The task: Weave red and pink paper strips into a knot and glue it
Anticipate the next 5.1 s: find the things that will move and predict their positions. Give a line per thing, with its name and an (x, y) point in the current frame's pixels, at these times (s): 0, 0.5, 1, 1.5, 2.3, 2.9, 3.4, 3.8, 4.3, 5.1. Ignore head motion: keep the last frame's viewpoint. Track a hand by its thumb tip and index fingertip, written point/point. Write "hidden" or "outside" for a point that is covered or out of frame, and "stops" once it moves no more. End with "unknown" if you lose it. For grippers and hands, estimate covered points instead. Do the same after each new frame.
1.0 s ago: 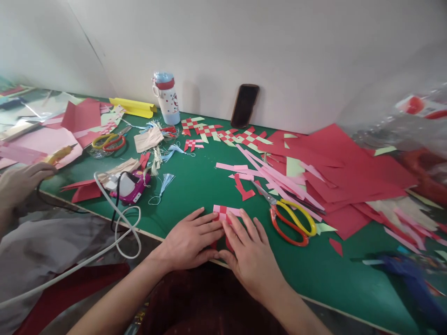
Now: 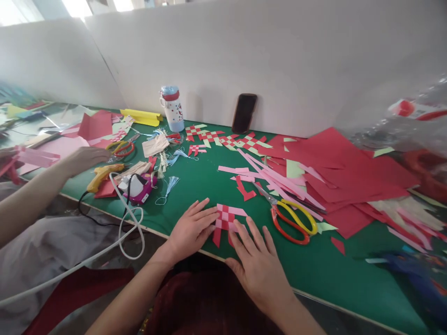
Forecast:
left hand: (211, 224)/(220, 214) (217, 232)/(221, 223) (216, 238)/(221, 223) (213, 258)/(220, 230) (213, 261)/(220, 226) (214, 264)/(222, 231) (232, 280)/(239, 228) (231, 283)/(238, 227) (228, 278)/(234, 233) (222, 283)/(233, 234)
right hand: (228, 254)/(227, 230) (234, 247)/(231, 224) (220, 260)/(226, 230) (218, 259)/(223, 228) (245, 257)/(244, 230) (244, 259)/(240, 244) (254, 258)/(246, 246) (243, 250)/(238, 239) (246, 247)/(238, 240) (250, 249)/(239, 239)

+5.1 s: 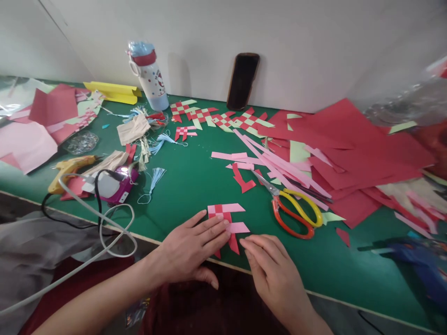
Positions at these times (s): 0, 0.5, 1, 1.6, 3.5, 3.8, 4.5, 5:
blue hot glue gun: (418, 261) (418, 261) (418, 261) (418, 261) (436, 283) (295, 239) (273, 235) (269, 235)
left hand: (219, 292)/(231, 234) (219, 290)/(232, 237) (220, 291)/(232, 234) (221, 290)/(232, 233) (227, 218)/(233, 223) (228, 219)/(232, 223) (225, 219)/(230, 228) (225, 219)/(233, 230)
right hand: (251, 251)/(238, 241) (248, 252)/(237, 240) (243, 259)/(233, 246) (237, 247)/(236, 227) (370, 281)/(360, 293) (294, 257)/(279, 253) (272, 247)/(262, 250) (269, 249)/(264, 254)

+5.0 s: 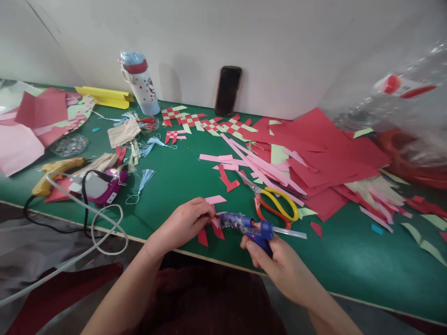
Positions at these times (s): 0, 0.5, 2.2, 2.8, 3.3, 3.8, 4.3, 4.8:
woven red and pink paper knot: (213, 221) (213, 220) (213, 211) (213, 213) (211, 212) (209, 214) (212, 217) (206, 213)
blue hot glue gun: (249, 228) (253, 228) (368, 228) (372, 244) stops
left hand: (209, 215)/(216, 225) (211, 216)/(218, 225) (226, 264)/(224, 219) (211, 234)/(216, 219) (213, 240)/(218, 220) (200, 207)/(201, 197) (198, 208)/(199, 205) (194, 203)/(196, 186)
right hand: (248, 240)/(245, 247) (251, 240)/(248, 246) (358, 228)/(381, 217) (252, 235)/(246, 213) (226, 239)/(231, 211) (215, 248)/(213, 222) (241, 239)/(235, 220) (242, 216)/(244, 195)

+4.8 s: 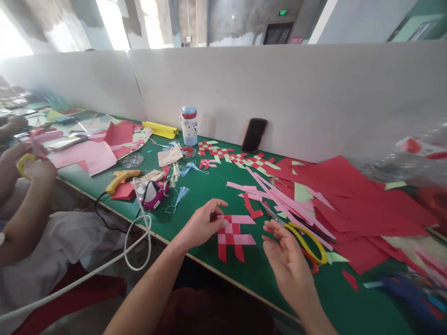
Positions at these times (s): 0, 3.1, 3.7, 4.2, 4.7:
woven red and pink paper knot: (232, 234) (219, 219) stops
clear dish full of googly eyes: (133, 161) (190, 173) (187, 174) (201, 175) (205, 172)
left hand: (224, 221)/(226, 207) (182, 180)/(179, 181) (122, 169)/(123, 167) unknown
right hand: (267, 241)/(268, 224) (237, 202)/(233, 200) (200, 188)/(195, 183) (201, 191)/(202, 187) (188, 160)/(189, 155)

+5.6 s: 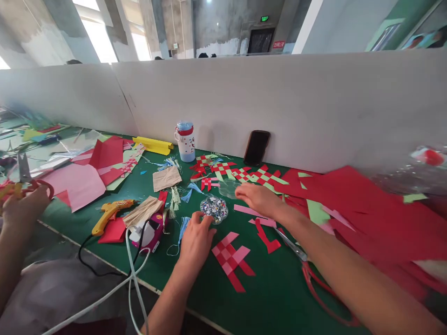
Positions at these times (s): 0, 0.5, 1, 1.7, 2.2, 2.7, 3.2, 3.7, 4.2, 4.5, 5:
clear dish full of googly eyes: (214, 209) (213, 209) (229, 216) (226, 215) (225, 215) (225, 215) (229, 213) (247, 201) (252, 195) (248, 196) (248, 197)
clear plastic lid: (229, 189) (241, 207) (241, 204) (237, 200) (237, 202) (237, 204) (237, 206) (247, 215) (242, 210) stops
left hand: (209, 229)/(212, 221) (208, 221)/(213, 223) (218, 229)/(223, 230) (219, 228)/(223, 231) (218, 227)/(224, 231) (219, 228)/(224, 232) (219, 225)/(225, 230) (232, 212)/(241, 212) (238, 221)/(233, 194) stops
right hand: (238, 195)/(238, 201) (249, 220)/(244, 222) (246, 216)/(236, 211) (237, 214)/(228, 216) (229, 213)/(224, 215) (228, 211)/(226, 218) (243, 203)/(241, 198) (257, 197)/(259, 205) (260, 196)/(263, 200) (257, 202)/(258, 201) (258, 203)/(258, 201)

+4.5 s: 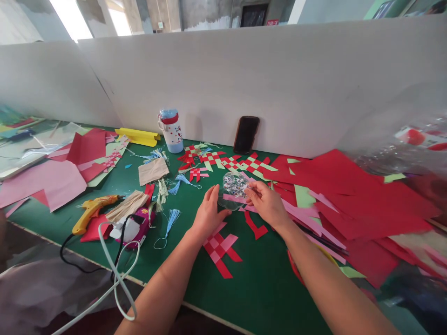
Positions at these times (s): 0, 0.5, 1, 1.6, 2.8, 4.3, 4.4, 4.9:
clear dish full of googly eyes: (236, 184) (236, 186) (247, 183) (239, 184) (220, 180) (165, 165) (161, 165) (153, 171)
left hand: (226, 211)/(221, 185) (226, 211)/(220, 186) (226, 210)/(220, 186) (222, 201)/(221, 185) (214, 193)/(218, 193) (170, 172)/(170, 172) (165, 171)/(164, 171) (184, 175)/(184, 166)
right hand: (245, 189)/(246, 189) (246, 191)/(246, 188) (257, 182)/(259, 190) (253, 181)/(249, 181) (229, 197)/(228, 197) (282, 230)/(274, 225) (280, 230)/(273, 226) (283, 229)/(275, 223)

